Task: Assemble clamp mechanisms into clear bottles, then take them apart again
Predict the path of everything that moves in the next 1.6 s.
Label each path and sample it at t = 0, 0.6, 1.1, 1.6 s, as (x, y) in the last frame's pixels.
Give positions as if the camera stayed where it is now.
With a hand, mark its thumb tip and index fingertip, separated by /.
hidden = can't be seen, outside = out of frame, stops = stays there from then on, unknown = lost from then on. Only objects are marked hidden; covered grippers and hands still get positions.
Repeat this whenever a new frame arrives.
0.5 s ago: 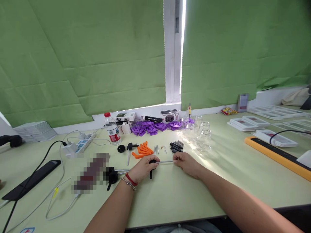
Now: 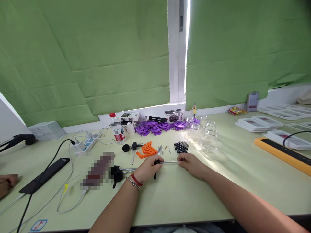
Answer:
metal rod with black clamp head: (164, 162) (128, 157) (129, 162) (130, 161)
left hand: (163, 165)/(165, 163) (122, 158)/(127, 155) (124, 163)/(130, 161) (123, 147)/(126, 147)

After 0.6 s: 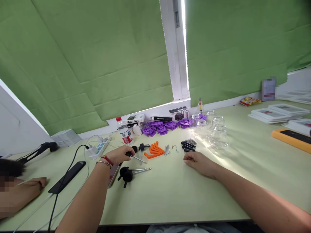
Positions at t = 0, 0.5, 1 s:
left hand: (130, 159)/(135, 156) (133, 163)/(139, 162) (131, 148)/(133, 148)

